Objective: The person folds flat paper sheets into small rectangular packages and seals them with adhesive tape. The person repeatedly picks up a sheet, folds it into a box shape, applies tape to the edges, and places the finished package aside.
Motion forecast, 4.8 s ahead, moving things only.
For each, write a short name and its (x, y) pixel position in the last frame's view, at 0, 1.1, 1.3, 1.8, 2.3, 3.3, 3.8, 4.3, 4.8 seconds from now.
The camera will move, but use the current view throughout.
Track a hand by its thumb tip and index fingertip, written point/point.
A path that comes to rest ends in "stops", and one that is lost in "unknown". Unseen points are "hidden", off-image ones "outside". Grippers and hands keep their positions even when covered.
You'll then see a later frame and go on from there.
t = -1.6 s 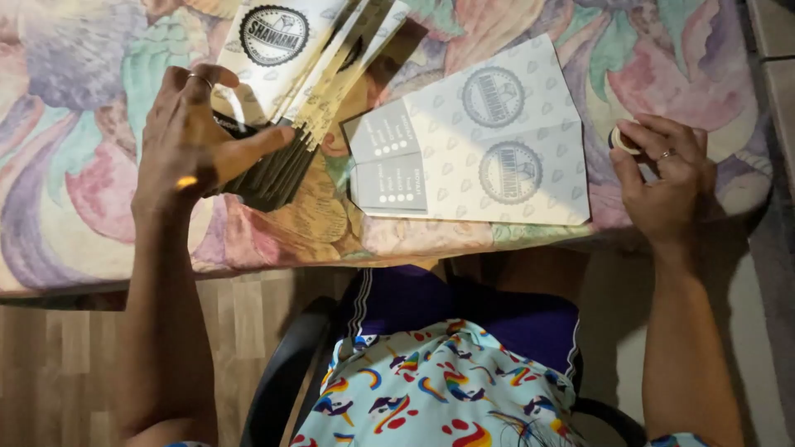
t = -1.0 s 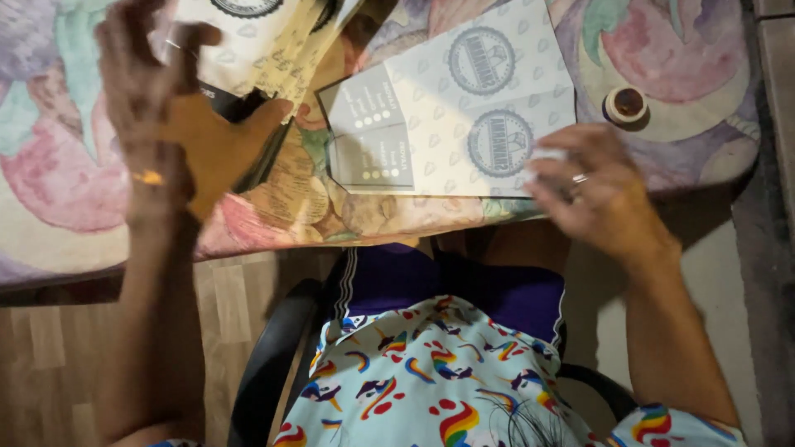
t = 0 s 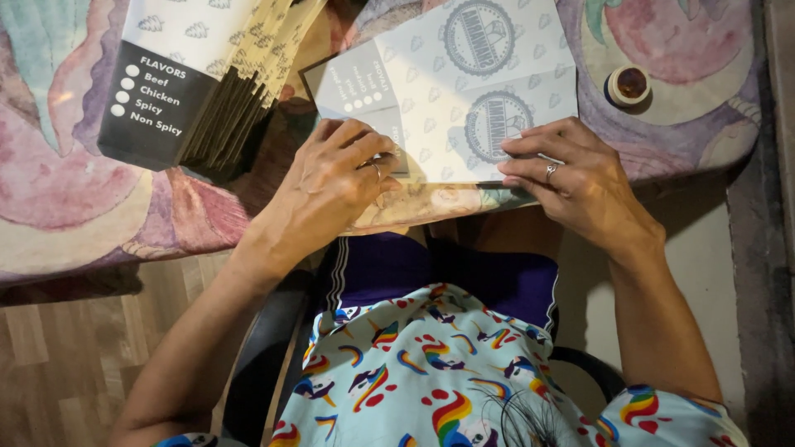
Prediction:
left hand: (402, 183)/(389, 168) (400, 181)/(391, 166) (399, 182)/(392, 164) (406, 171)/(400, 164) (387, 159)/(398, 156) (351, 166)/(342, 169) (351, 155)/(336, 162) (346, 153)/(333, 162) (339, 149)/(355, 161)
right hand: (502, 175)/(502, 167) (504, 172)/(504, 166) (506, 170)/(506, 165) (507, 167)/(509, 162) (451, 190)/(466, 171) (426, 166)/(433, 179) (425, 167)/(428, 163) (427, 166)/(420, 155) (431, 169)/(424, 159)

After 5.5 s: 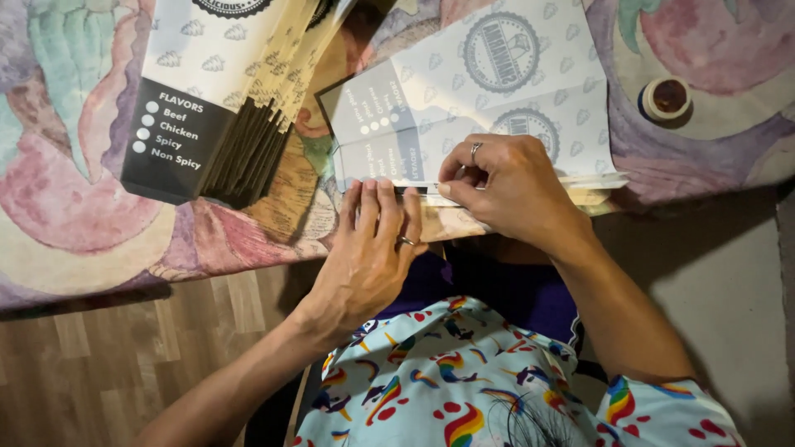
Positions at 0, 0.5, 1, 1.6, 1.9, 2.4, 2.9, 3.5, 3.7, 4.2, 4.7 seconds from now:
small round cream-colored cap with dark center: (667, 99) (667, 99) (667, 99) (667, 99) (667, 99) (667, 99) (667, 99) (656, 148) (519, 198) (519, 196) (545, 192)
left hand: (424, 239)/(414, 191) (440, 255)/(437, 191) (444, 250)/(452, 185) (432, 261)/(473, 174) (408, 206)/(511, 195) (452, 215)/(513, 195) (403, 208)/(507, 190) (436, 225)/(508, 188) (444, 254)/(508, 188) (453, 220)/(514, 192) (413, 210)/(507, 186)
right hand: (446, 189)/(444, 182) (489, 187)/(496, 188) (489, 192)/(494, 185) (528, 188)/(535, 184) (530, 188)/(532, 184) (556, 183)/(566, 179) (583, 183)/(599, 172) (599, 136)/(616, 136) (499, 212)/(511, 205) (499, 207)/(508, 202) (519, 211)/(528, 199)

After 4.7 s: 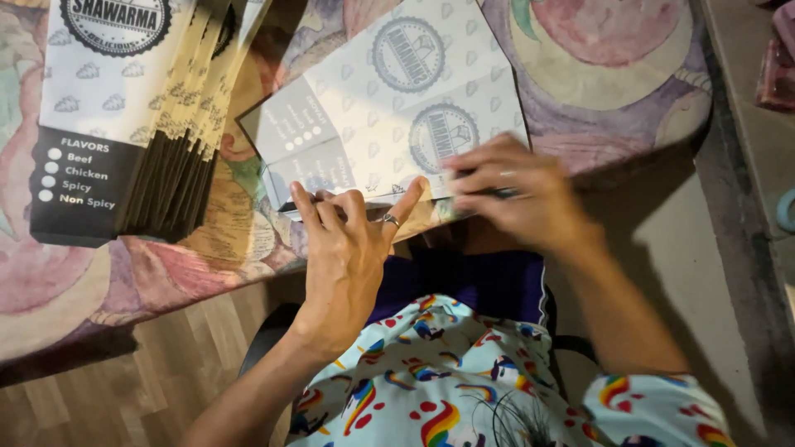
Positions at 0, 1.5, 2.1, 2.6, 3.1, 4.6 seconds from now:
small round cream-colored cap with dark center: (470, 181) (338, 189) (313, 194) (347, 191) (356, 181) (228, 173)
left hand: (347, 218)/(428, 181) (393, 236)/(355, 183) (337, 207)/(333, 199) (368, 212)/(372, 206) (373, 198)/(371, 196) (324, 161)/(318, 156)
right hand: (450, 204)/(454, 191) (364, 208)/(358, 167) (407, 198)/(406, 190) (402, 200)/(407, 194) (406, 197)/(407, 191) (401, 178)/(409, 182)

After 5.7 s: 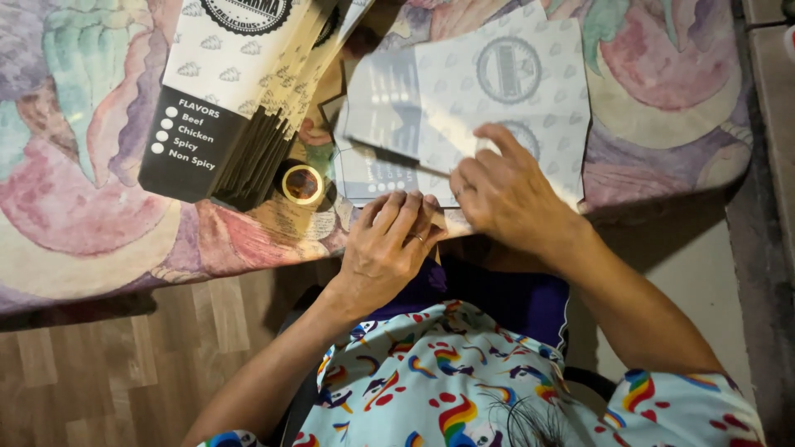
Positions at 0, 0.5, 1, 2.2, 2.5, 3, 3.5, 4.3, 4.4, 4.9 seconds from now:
printed shawarma paper wrapper: (470, 118) (474, 118) (463, 119) (464, 141) (465, 142) (473, 144) stops
left hand: (449, 224)/(431, 200) (457, 203)/(423, 184) (462, 210)/(429, 156) (395, 172)/(395, 164) (383, 154)/(393, 151) (393, 157)/(396, 150) (382, 152)/(403, 144) (412, 157)/(416, 169) (415, 156)/(413, 168) (426, 170)/(424, 179)
right hand: (456, 166)/(465, 180) (439, 190)/(467, 175) (461, 34)/(470, 32) (451, 175)/(453, 174) (459, 177)/(459, 173) (533, 189)/(536, 191) (535, 196)/(536, 190) (547, 194)/(543, 190) stops

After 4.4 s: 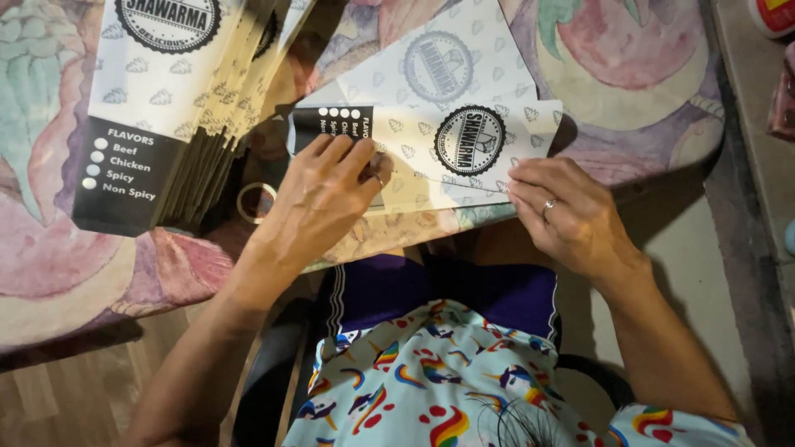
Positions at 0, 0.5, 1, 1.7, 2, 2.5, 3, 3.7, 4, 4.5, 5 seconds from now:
small round cream-colored cap with dark center: (257, 202) (257, 202) (257, 202) (257, 202) (242, 188) (402, 126) (383, 117) (302, 118) (549, 90) (534, 175) (272, 124)
printed shawarma paper wrapper: (430, 144) (428, 142) (432, 137) (422, 124) (442, 128) (425, 139) (414, 141) (421, 135) (419, 138) (414, 137) (425, 133)
left hand: (368, 162)/(368, 174) (383, 175)/(382, 184) (406, 173)/(406, 166) (426, 229)/(427, 191) (418, 227)/(422, 218) (407, 216)/(435, 174) (404, 208)/(430, 166) (405, 224)/(430, 182) (409, 231)/(434, 163) (411, 233)/(453, 169) (413, 221)/(441, 187)
right hand: (506, 189)/(505, 188) (510, 190)/(507, 188) (514, 189)/(480, 183) (419, 191)/(391, 166) (263, 218)/(252, 206) (399, 152)/(388, 127) (371, 131)/(358, 114) (293, 135)/(287, 129) (526, 107)/(524, 95) (520, 194)/(519, 175) (273, 141)/(255, 125)

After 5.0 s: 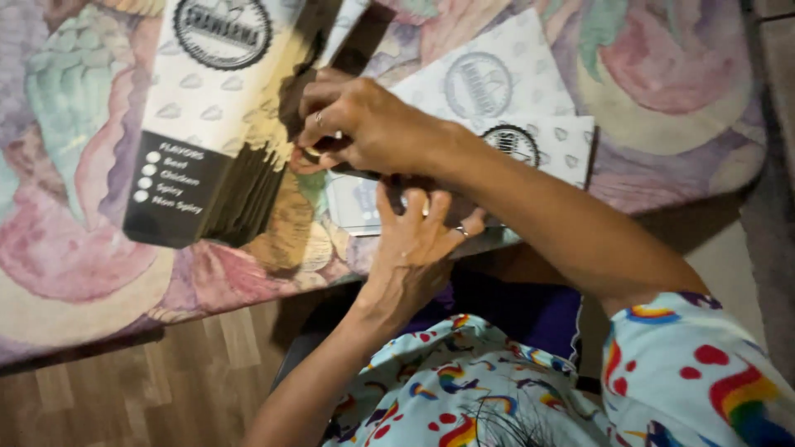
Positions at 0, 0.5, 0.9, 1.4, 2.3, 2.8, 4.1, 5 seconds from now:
small round cream-colored cap with dark center: (318, 144) (641, 125) (514, 139) (465, 138) (667, 161) (673, 155) (667, 167) (667, 167)
printed shawarma paper wrapper: (466, 155) (468, 160) (465, 174) (459, 177) (243, 77) (223, 81) (206, 121) (206, 121)
printed shawarma paper wrapper: (460, 97) (460, 97) (460, 97) (460, 97) (460, 97) (460, 97) (467, 171) (469, 175)
left hand: (449, 241)/(480, 209) (453, 256)/(497, 190) (460, 274)/(490, 207) (454, 254)/(486, 202) (167, 46)/(191, 71) (265, 141)/(199, 83) (419, 236)/(398, 223) (415, 215)/(405, 210)
right hand: (317, 160)/(301, 144) (619, 129)/(633, 108) (496, 168)/(485, 140) (448, 148)/(437, 138) (643, 157)/(661, 136) (651, 165)/(674, 124) (523, 225)/(521, 215) (529, 205)/(529, 205)

